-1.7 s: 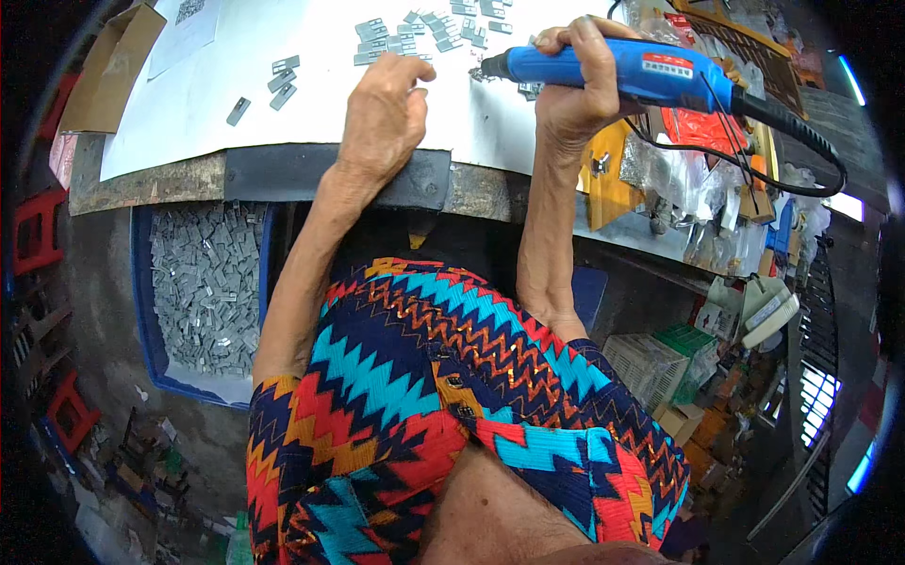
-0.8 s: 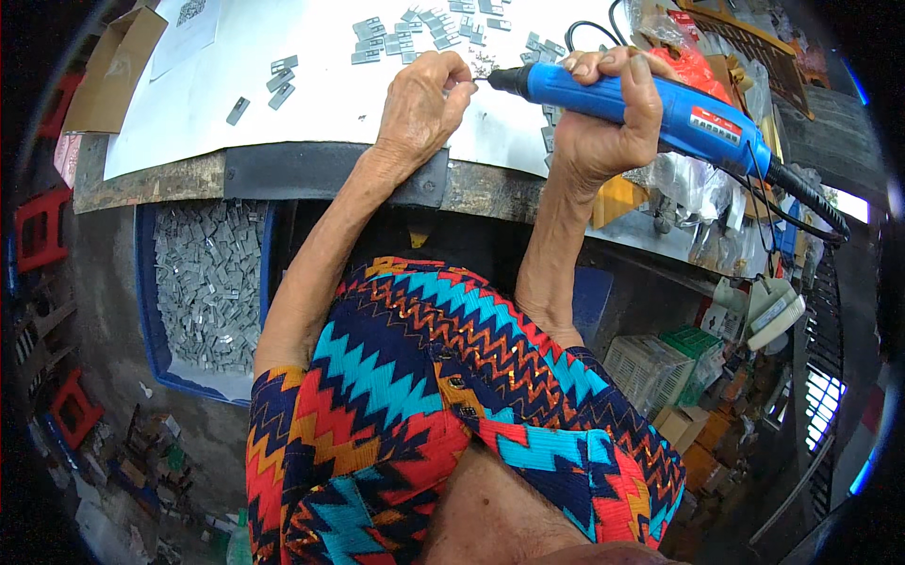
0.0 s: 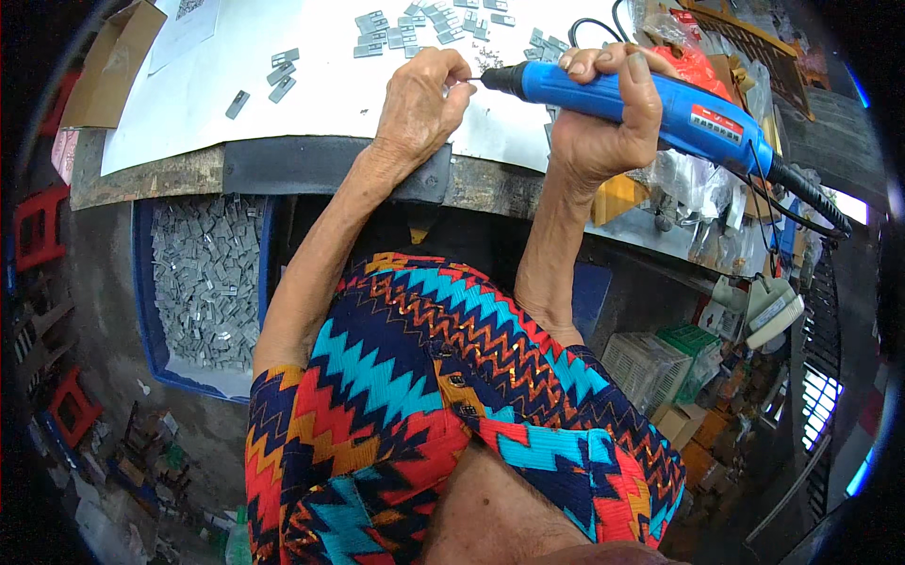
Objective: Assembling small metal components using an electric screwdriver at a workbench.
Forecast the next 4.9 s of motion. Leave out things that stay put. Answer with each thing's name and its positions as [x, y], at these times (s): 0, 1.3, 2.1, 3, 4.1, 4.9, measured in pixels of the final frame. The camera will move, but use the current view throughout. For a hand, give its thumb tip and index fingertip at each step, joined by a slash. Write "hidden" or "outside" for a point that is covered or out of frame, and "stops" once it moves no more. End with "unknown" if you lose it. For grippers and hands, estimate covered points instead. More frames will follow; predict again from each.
blue electric screwdriver: [633, 105] [621, 104] [637, 112] [650, 122] [636, 120] [644, 127]
small grey metal plate: hidden hidden hidden hidden [426, 66] [426, 96]
left hand: [467, 88]/[461, 80] [458, 88]/[456, 80] [467, 86]/[459, 78] [424, 70]/[433, 51] [420, 65]/[425, 43] [422, 106]/[424, 86]
right hand: [628, 71]/[639, 49] [617, 67]/[631, 51] [643, 76]/[648, 62] [664, 90]/[665, 77] [638, 82]/[647, 64] [654, 93]/[656, 74]

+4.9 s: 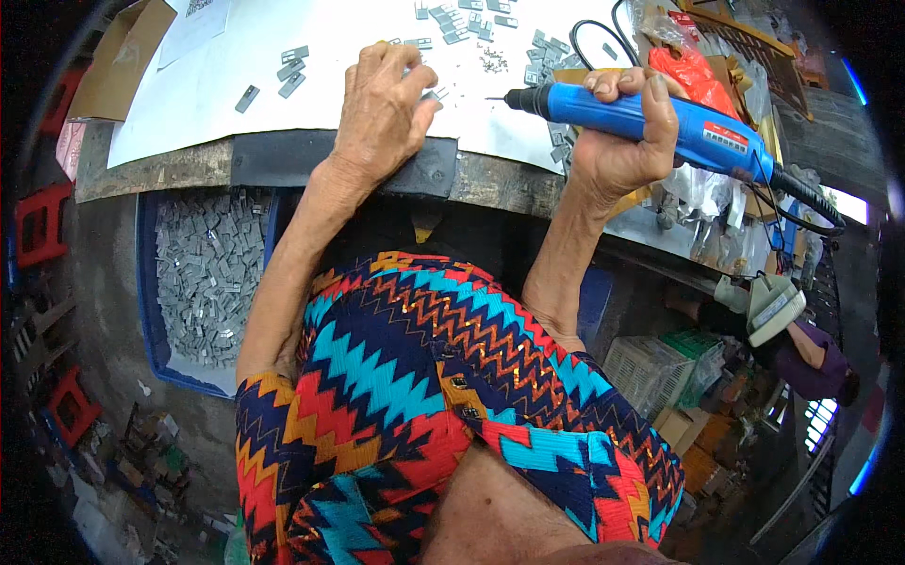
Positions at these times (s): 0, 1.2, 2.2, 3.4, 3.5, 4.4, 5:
blue electric screwdriver: [648, 121] [588, 46] [559, 32] [536, 44] [537, 47] [564, 93] [619, 104]
left hand: [432, 105]/[434, 84] [427, 108]/[432, 92] [433, 104]/[433, 95] [432, 107]/[429, 96] stops
right hand: [656, 89]/[657, 71] [537, 13]/outside [502, 5]/outside [456, 36]/[495, 4] [457, 40]/[497, 6] [484, 90]/[498, 39] [581, 86]/[587, 40]

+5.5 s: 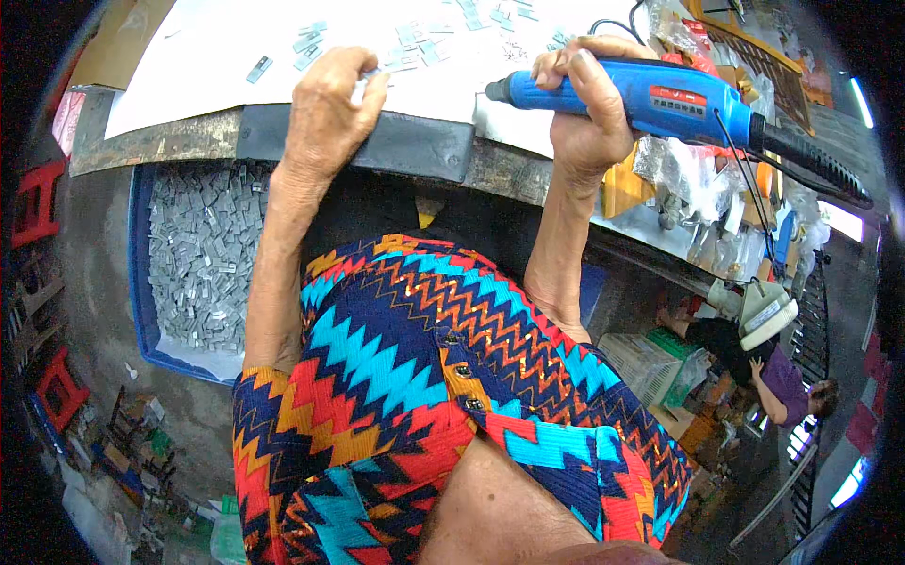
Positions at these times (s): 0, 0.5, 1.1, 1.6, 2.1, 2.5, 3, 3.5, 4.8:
blue electric screwdriver: [629, 96] [647, 108] [658, 118] [660, 121] [687, 138] [700, 155] [696, 157] [690, 160] [680, 150]
small grey metal plate: [366, 76] [353, 68] [338, 59] stops
left hand: [384, 78]/[373, 62] [378, 73]/[381, 54] [456, 108]/[459, 93] [462, 112]/[461, 95] [464, 110]/[467, 97] [466, 107]/[473, 100] [464, 106]/[475, 103] [465, 108]/[473, 110] [409, 73]/[406, 62]
right hand: [585, 67]/[599, 39] [627, 81]/[624, 42] [652, 98]/[644, 50] [656, 98]/[645, 54] [716, 139]/[700, 78] [735, 160]/[728, 102] unknown

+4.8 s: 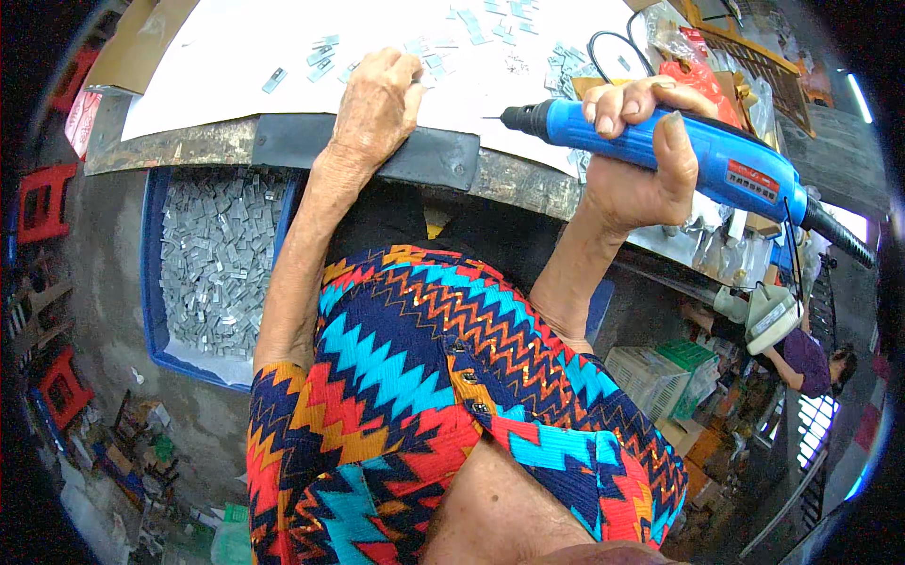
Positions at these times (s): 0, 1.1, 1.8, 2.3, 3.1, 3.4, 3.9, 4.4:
blue electric screwdriver: [672, 148] [597, 41] [569, 35] [567, 39] [547, 37] [577, 60] [608, 89] [661, 111]
small grey metal plate: [424, 82] [458, 111] [459, 107] [460, 106] [459, 108] [461, 106] [453, 109] [454, 101]
left hand: [417, 86]/[413, 76] [447, 105]/[446, 95] [451, 104]/[448, 95] [450, 100]/[448, 92] [448, 106]/[454, 88] [449, 101]/[452, 91] [452, 108]/[450, 99] [454, 106]/[448, 92]
right hand: [679, 140]/[672, 83] [542, 16]/outside [509, 13]/outside [500, 25]/[522, 3] [459, 34]/[494, 9] [488, 67]/[526, 25] [506, 93]/[550, 47] [638, 97]/[654, 52]

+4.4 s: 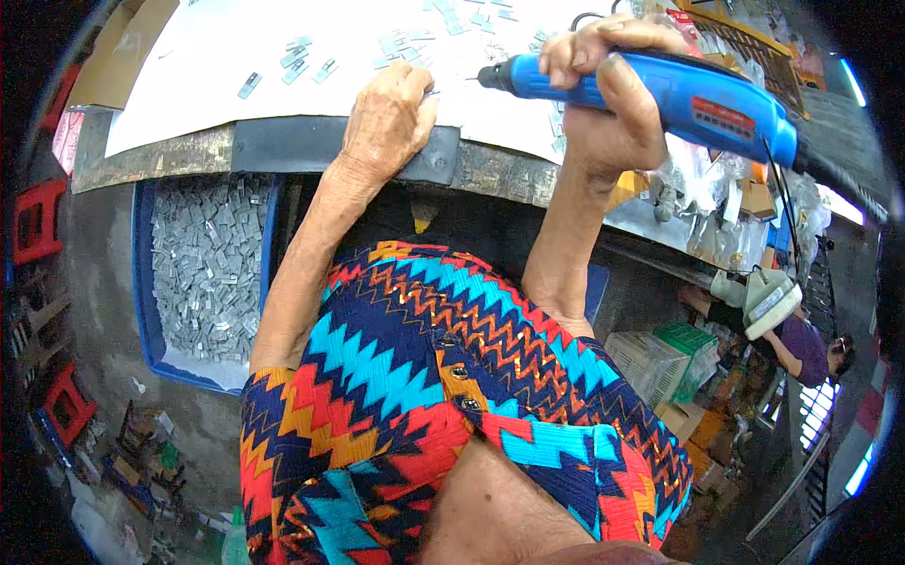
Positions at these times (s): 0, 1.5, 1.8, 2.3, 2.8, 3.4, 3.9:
blue electric screwdriver: [643, 93] [641, 110] [644, 111] [637, 106] [640, 108] [647, 113] [642, 79]
small grey metal plate: [431, 93] [325, 82] stops
left hand: [432, 98]/[426, 85] [451, 102]/[440, 92] [450, 101]/[442, 93] [449, 105]/[442, 96] [437, 102]/[434, 87] [415, 72]/[416, 59] [421, 81]/[422, 73]
right hand: [618, 80]/[633, 31] [634, 91]/[626, 45] [640, 96]/[636, 49] [628, 83]/[621, 41] [627, 75]/[631, 50] [638, 86]/[636, 51] [617, 48]/[610, 19]

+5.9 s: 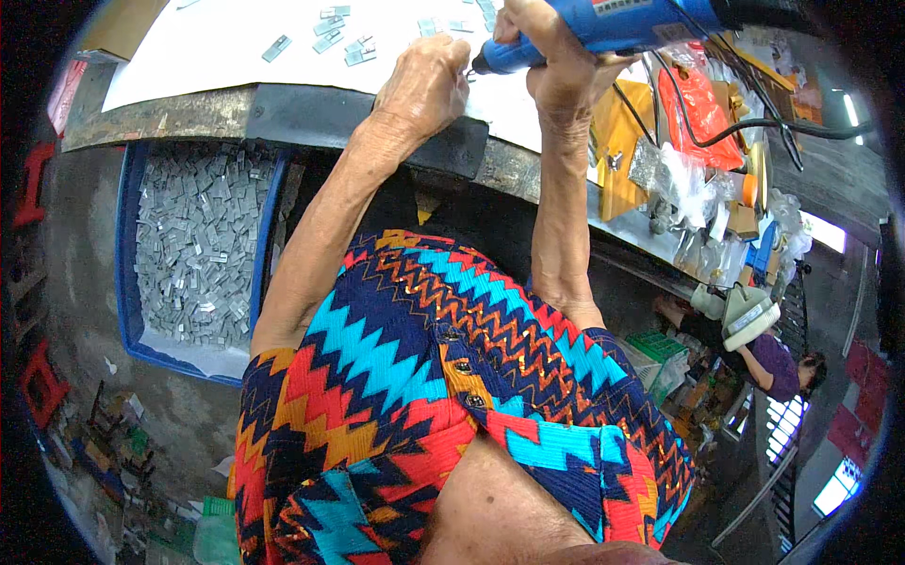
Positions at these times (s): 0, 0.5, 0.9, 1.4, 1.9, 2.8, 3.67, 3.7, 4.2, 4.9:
blue electric screwdriver: [587, 24] [587, 22] [581, 26] [676, 84] [647, 78] [680, 116] [671, 108] [670, 107] [679, 112] [678, 117]
small grey metal plate: [470, 79] [470, 80] [472, 79] [466, 77] [440, 76] [363, 58] stops
left hand: [454, 76]/[458, 65] [454, 75]/[455, 68] [466, 77]/[463, 66] [462, 77]/[453, 67] [433, 80]/[439, 62] [479, 83]/[473, 72] [479, 88]/[474, 77] stops
right hand: outside [514, 0]/outside [491, 10]/outside [637, 47]/[654, 29] [604, 43]/[618, 29] [663, 91]/[674, 58] [649, 78]/[650, 47] [648, 77]/[648, 46] [665, 82]/[663, 57] [667, 86]/[662, 62]

